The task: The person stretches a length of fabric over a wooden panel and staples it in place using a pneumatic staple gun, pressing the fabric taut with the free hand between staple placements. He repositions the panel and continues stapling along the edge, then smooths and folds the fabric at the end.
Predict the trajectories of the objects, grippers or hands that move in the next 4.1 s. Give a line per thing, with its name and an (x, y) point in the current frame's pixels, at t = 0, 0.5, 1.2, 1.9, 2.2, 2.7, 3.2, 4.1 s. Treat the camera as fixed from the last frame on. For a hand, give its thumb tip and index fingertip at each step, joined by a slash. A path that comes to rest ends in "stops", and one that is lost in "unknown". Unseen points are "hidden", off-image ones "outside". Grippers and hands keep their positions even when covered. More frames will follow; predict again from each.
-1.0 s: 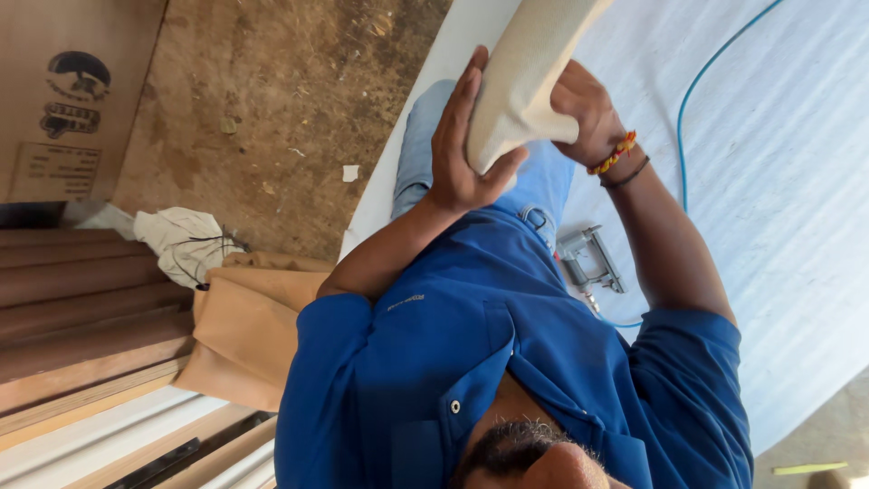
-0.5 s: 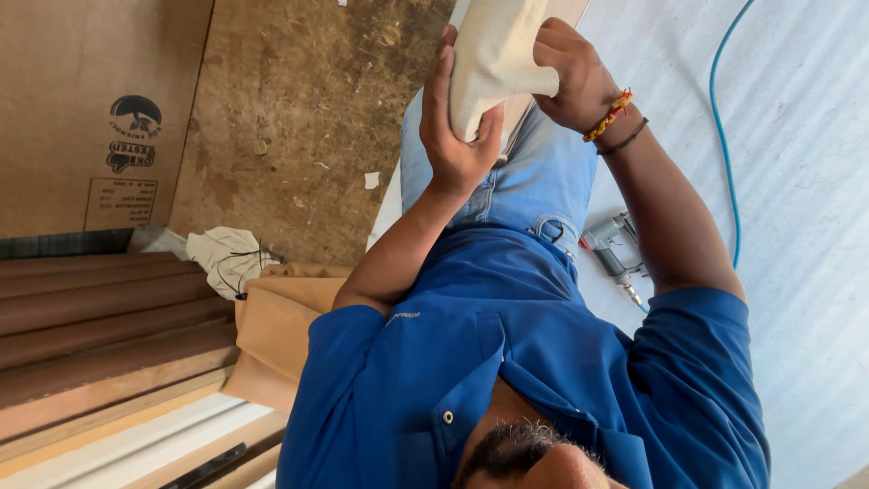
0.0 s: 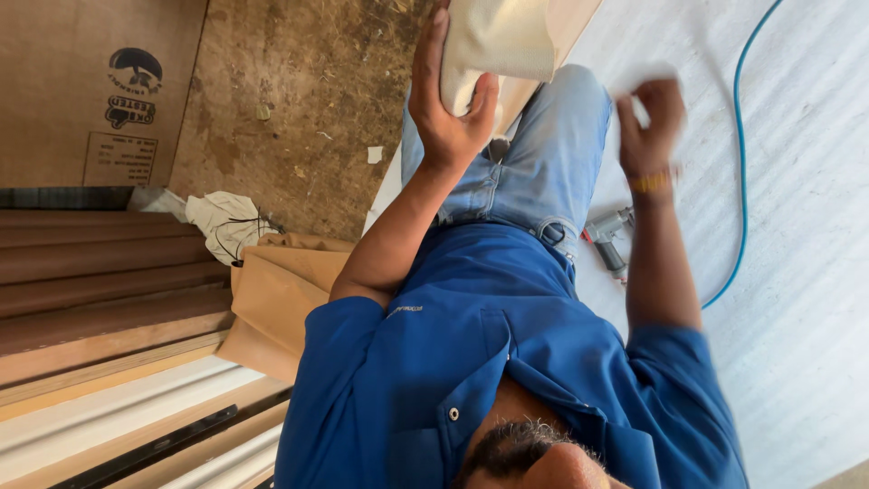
wooden panel covered in cream fabric: (500, 43) (502, 33) (500, 21) (502, 9) (499, 0) outside outside outside
grey pneumatic staple gun: (610, 239) (622, 243) (622, 151) (544, 136) (545, 127) (675, 167) (610, 243) hidden
blue air hose: (740, 136) (740, 136) (695, 29) outside outside outside (722, 69) (722, 69)
left hand: (484, 68)/(439, 18) (489, 67)/(441, 16) (491, 50)/(441, 7) (495, 47)/outside (492, 40)/outside (485, 38)/outside (509, 52)/(456, 0) (540, 101)/(529, 15)
right hand: (616, 108)/(631, 107) (592, 260)/(624, 253) (622, 181)/(654, 143) (568, 144)/(570, 100) (573, 129)/(579, 88) (659, 195)/(689, 175) (606, 134)/(629, 118) (525, 110)/(529, 69)

